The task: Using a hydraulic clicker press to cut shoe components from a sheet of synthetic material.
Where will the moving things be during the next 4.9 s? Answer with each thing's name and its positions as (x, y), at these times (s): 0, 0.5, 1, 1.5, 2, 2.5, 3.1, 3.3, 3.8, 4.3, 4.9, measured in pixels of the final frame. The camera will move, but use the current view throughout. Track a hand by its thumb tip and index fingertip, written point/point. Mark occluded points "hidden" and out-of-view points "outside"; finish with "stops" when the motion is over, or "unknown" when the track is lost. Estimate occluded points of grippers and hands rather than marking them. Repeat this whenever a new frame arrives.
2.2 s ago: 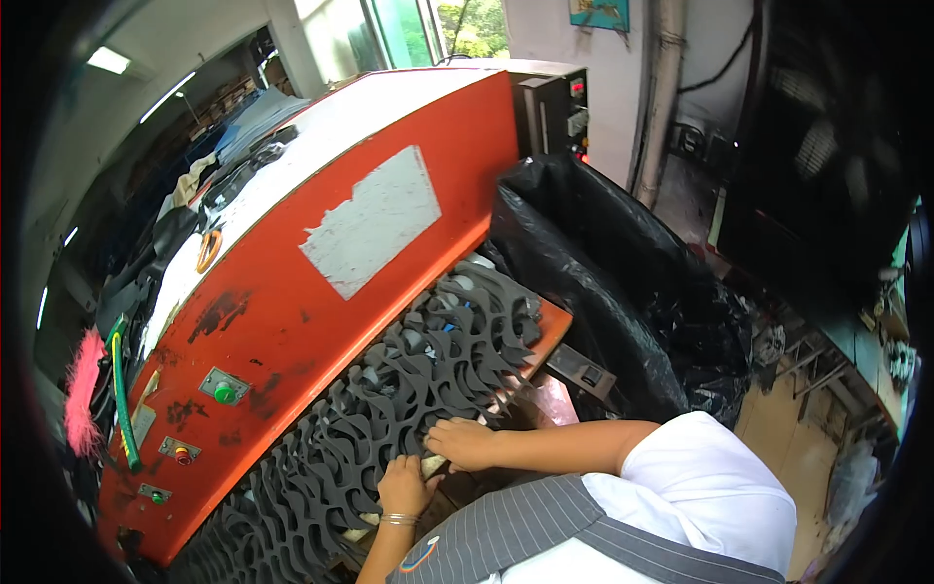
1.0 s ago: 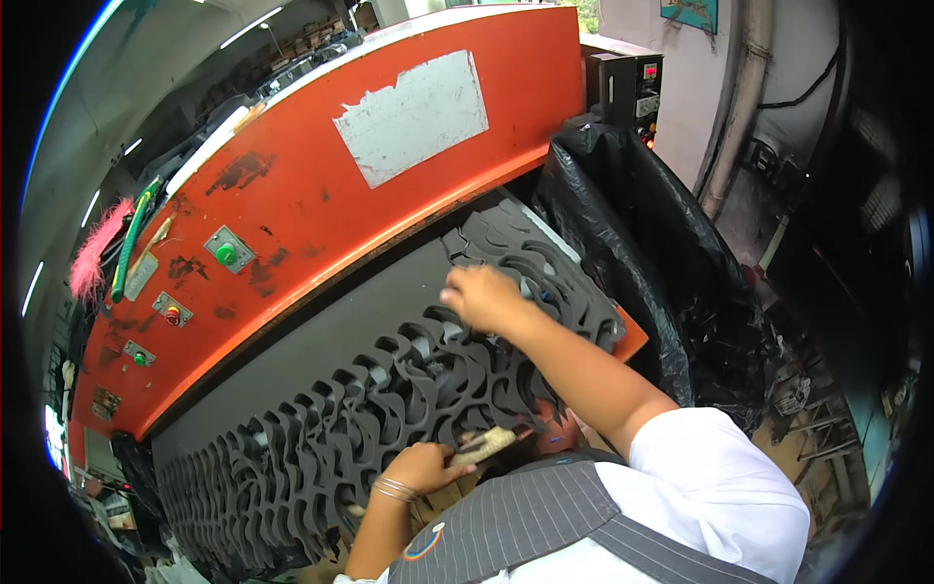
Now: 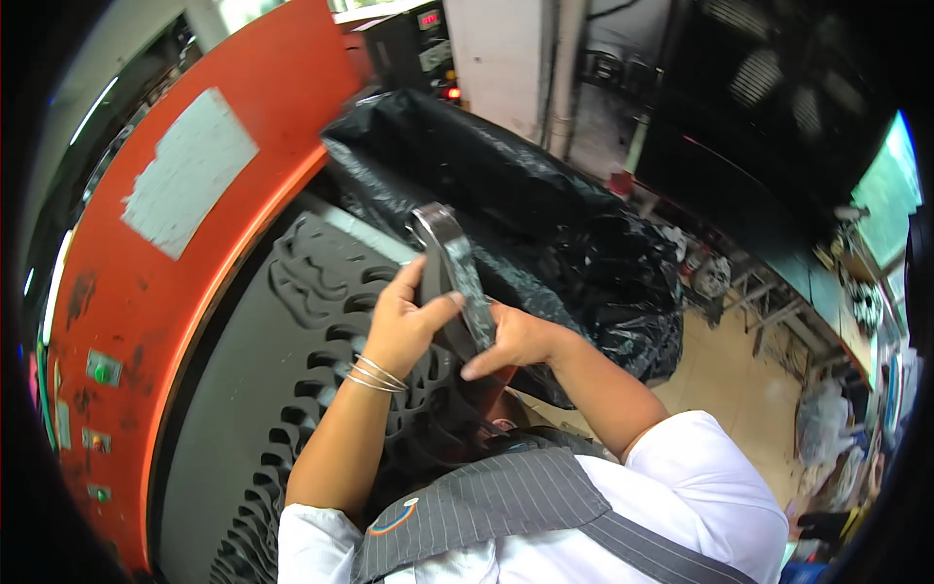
curved steel cutting die: (457, 274) (653, 239) (290, 324) (270, 325) (285, 327) (265, 344) stops
sliding press table with wrapped handle: (419, 495) (419, 495) (419, 495) (419, 495) (419, 495) (419, 495) (419, 495) (419, 495) (419, 495) (419, 495) (370, 504)
curved gray foam piece: (439, 292) (507, 211) hidden hidden hidden hidden hidden hidden hidden hidden hidden
left hand: (455, 298)/(447, 260) (504, 187)/(481, 189) (273, 335)/(249, 323) (275, 344)/(260, 328) (284, 331)/(268, 319) (165, 521)/(157, 521) unknown
right hand: (466, 375)/(445, 313) (624, 300)/(646, 286) (341, 382)/(321, 337) (320, 374)/(297, 337) (326, 362)/(304, 331) (240, 451)/(219, 422) (193, 504)/(188, 492) (173, 507)/(170, 496) (170, 502)/(170, 493) (244, 533)/(248, 521) (390, 520)/(363, 494)

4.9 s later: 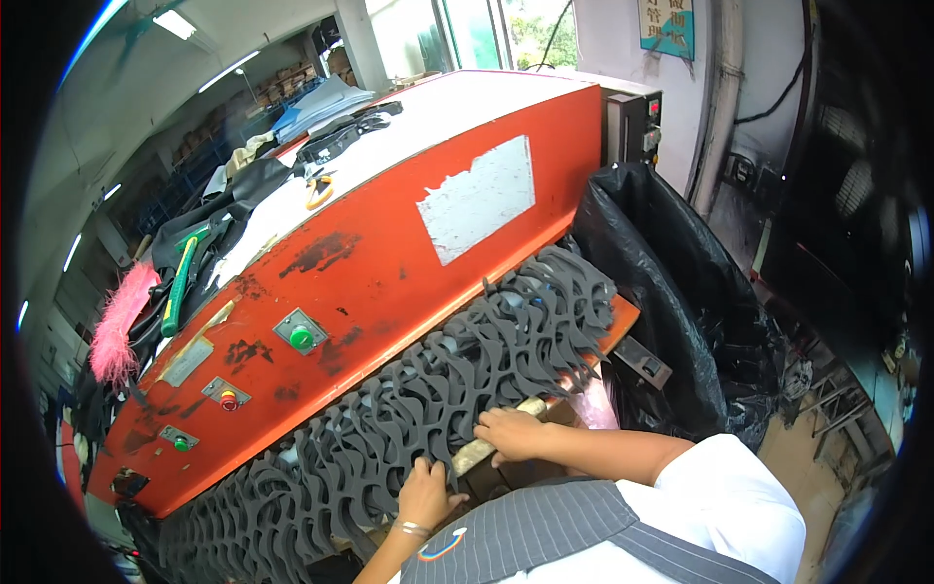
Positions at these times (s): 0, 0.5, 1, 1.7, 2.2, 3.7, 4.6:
curved steel cutting die: (467, 290) (467, 290) (467, 290) (505, 250) (641, 299) (451, 290) (447, 300)
gray foam sheet with cutouts: (394, 423) (396, 423) (410, 401) (432, 414) stops
sliding press table with wrapped handle: (470, 456) (461, 446) (471, 461) (533, 443) stops
left hand: (464, 497)/(441, 471) (458, 476)/(437, 463) (468, 489)/(443, 476) (471, 321)/(469, 311) (644, 325)/(629, 295) (442, 311)/(427, 298) (394, 325)/(388, 316)
right hand: (498, 463)/(484, 435) (497, 448)/(480, 425) (492, 446)/(485, 426) (518, 261)/(513, 257) (621, 366)/(627, 355) (474, 336)/(468, 305) (469, 329)/(467, 292)

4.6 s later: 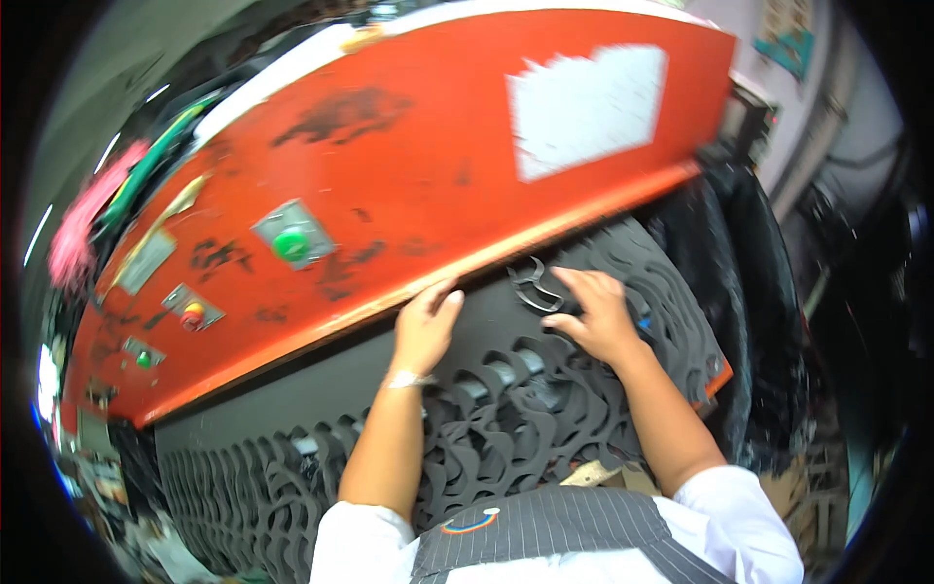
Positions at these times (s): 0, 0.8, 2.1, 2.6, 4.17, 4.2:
curved steel cutting die: (536, 286) hidden hidden (525, 262) (484, 264) (488, 264)
gray foam sheet with cutouts: (438, 401) (438, 401) (404, 380) (433, 395) (441, 418) (441, 418)
sliding press table with wrapped handle: (584, 476) (584, 476) (487, 456) (519, 494) (537, 495) (537, 495)
left hand: (448, 301)/(440, 284) (222, 426)/(216, 417) (478, 500)/(453, 482) (477, 544)/(474, 500) (465, 298)/(465, 294) (469, 302)/(469, 296)
right hand: (550, 329)/(560, 280) (358, 407)/(374, 393) (516, 484)/(513, 450) (506, 322)/(527, 301) (488, 313)/(497, 282) (498, 322)/(500, 286)

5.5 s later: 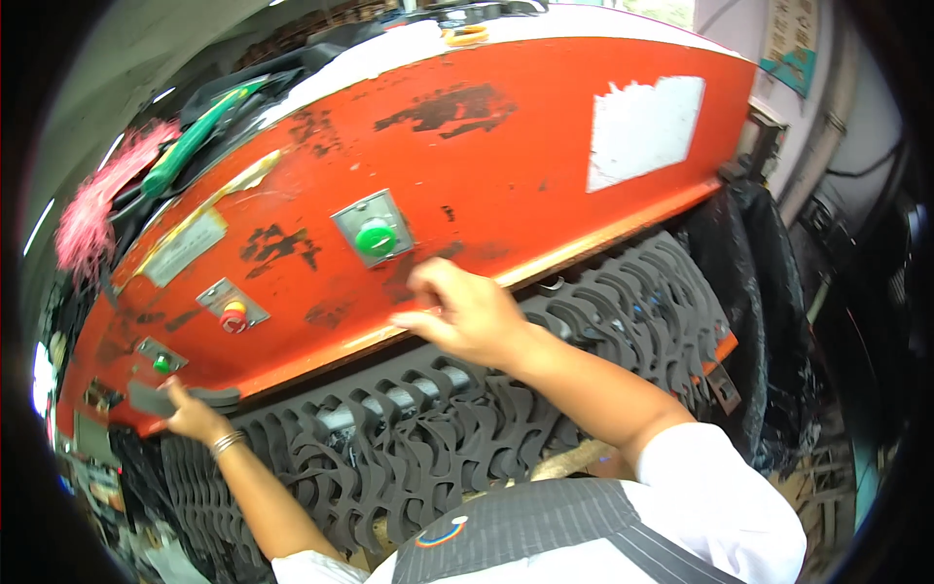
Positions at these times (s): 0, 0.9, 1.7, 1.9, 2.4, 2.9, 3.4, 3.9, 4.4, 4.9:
curved steel cutting die: hidden hidden hidden hidden (528, 264) (543, 262) (487, 289) (494, 267) (499, 262) (516, 298)
gray foam sheet with cutouts: (438, 423) (438, 423) (455, 353) (444, 373) (443, 396) (482, 380) stops
sliding press table with wrapped handle: (547, 469) (540, 427) (517, 428) (527, 440) (528, 498) (565, 477) stops
curved gray foam piece: (178, 399) (688, 337) hidden hidden hidden hidden hidden hidden hidden hidden
curved gray foam piece: hidden hidden hidden hidden hidden hidden (385, 319) (468, 309) (470, 307) (281, 356)
left hand: (170, 373)/(167, 375) (506, 477)/(495, 448) (478, 486)/(465, 471) (481, 496)/(469, 486) (500, 539)/(493, 503) (502, 278)/(502, 274) (418, 326)/(394, 307) (476, 297)/(476, 292) (480, 300)/(479, 288) (278, 337)/(268, 332)
right hand: (404, 319)/(423, 283) (673, 386)/(663, 371) (653, 374)/(642, 364) (620, 380)/(610, 368) (516, 289)/(535, 273) (562, 314)/(559, 278) (514, 346)/(515, 329) (510, 322)/(509, 289) (516, 321)/(513, 289) (536, 338)/(542, 296)

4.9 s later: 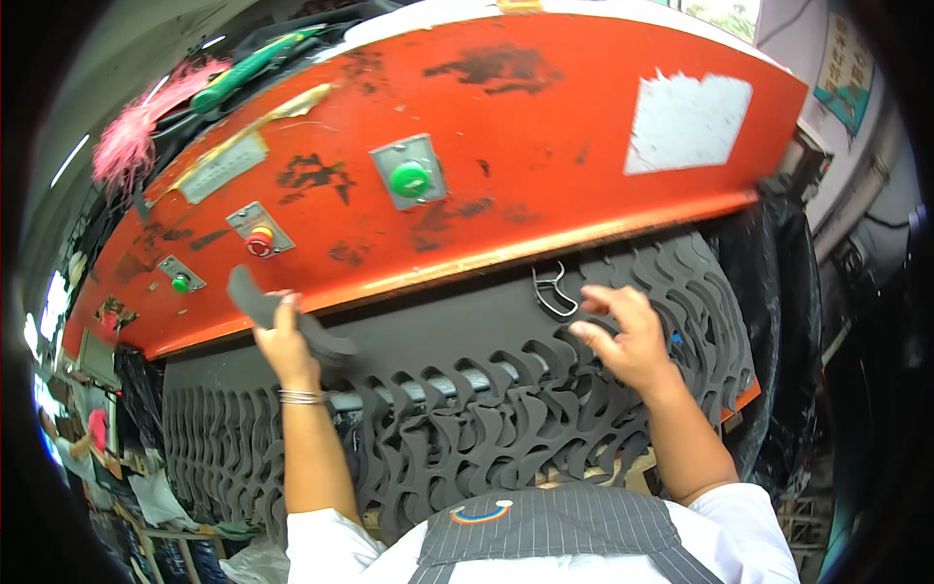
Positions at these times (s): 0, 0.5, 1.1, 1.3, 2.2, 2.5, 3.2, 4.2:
curved steel cutting die: (555, 289) hidden hidden hidden hidden (549, 287) (548, 262) (497, 274)
gray foam sheet with cutouts: (452, 394) (452, 394) (452, 394) (452, 394) (466, 367) (455, 386) (458, 401) (458, 401)
sliding press table with wrapped handle: (547, 483) (547, 483) (547, 483) (545, 416) (529, 445) (525, 490) (554, 496) (554, 496)
curved gray foam piece: (289, 318) (188, 346) (535, 435) (727, 386) hidden hidden hidden hidden
left hand: (289, 297)/(280, 291) (187, 334)/(174, 321) (517, 457)/(511, 422) (484, 471)/(461, 440) (470, 486)/(452, 474) (491, 520)/(472, 503) (481, 270)/(500, 274) (480, 309)/(478, 301)
right hand: (569, 336)/(582, 291) (406, 259)/(427, 248) (537, 480)/(526, 440) (721, 410)/(705, 396) (625, 355)/(620, 336) (552, 301)/(566, 276) (572, 319)/(567, 278) (508, 340)/(516, 290)

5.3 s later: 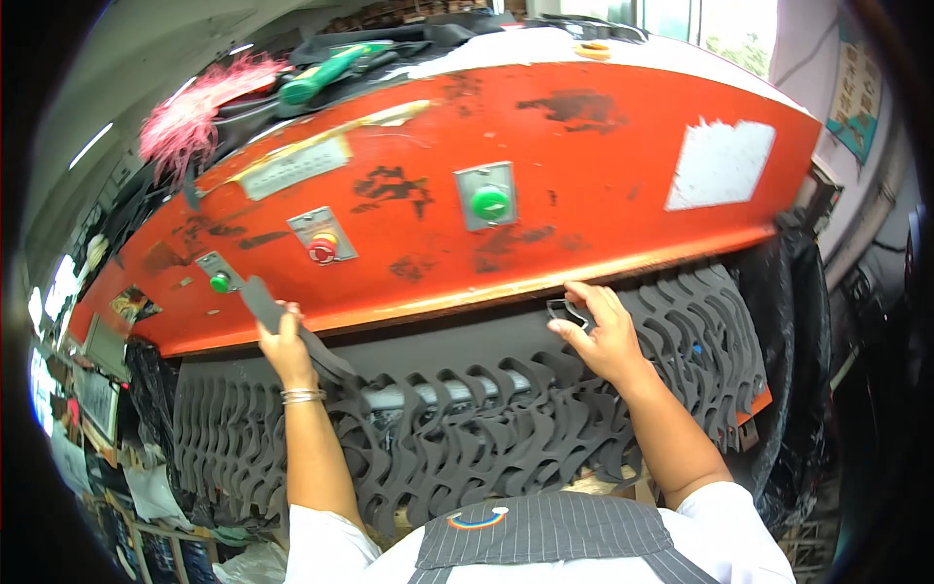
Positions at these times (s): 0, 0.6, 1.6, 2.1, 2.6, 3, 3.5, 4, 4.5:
curved steel cutting die: (566, 312) hidden hidden (562, 324) (550, 284) (559, 296) (519, 275) (522, 282) (526, 286)
gray foam sheet with cutouts: (452, 409) (452, 409) (501, 355) (463, 389) (499, 384) stops
sliding press table with wrapped handle: (576, 488) (576, 488) (566, 439) (539, 472) (558, 492) stops
curved gray foam piece: (295, 331) (333, 387) hidden hidden hidden hidden hidden hidden hidden
curved gray foam piece: hidden hidden hidden hidden hidden hidden (404, 285) (487, 327) (492, 329)
left hand: (292, 307)/(283, 299) (311, 368)/(328, 342) (472, 481)/(463, 467) (482, 495)/(473, 484) (473, 473)/(492, 457) (540, 285)/(542, 284) (432, 289)/(425, 283) (499, 324)/(499, 310) (504, 328)/(503, 301)
right hand: (553, 329)/(572, 286) (419, 431)/(423, 383) (782, 409)/(776, 404) (607, 354)/(611, 339) (559, 297)/(570, 290) (567, 355)/(573, 310) (513, 333)/(520, 319) (527, 348)/(533, 310) (529, 347)/(534, 309)

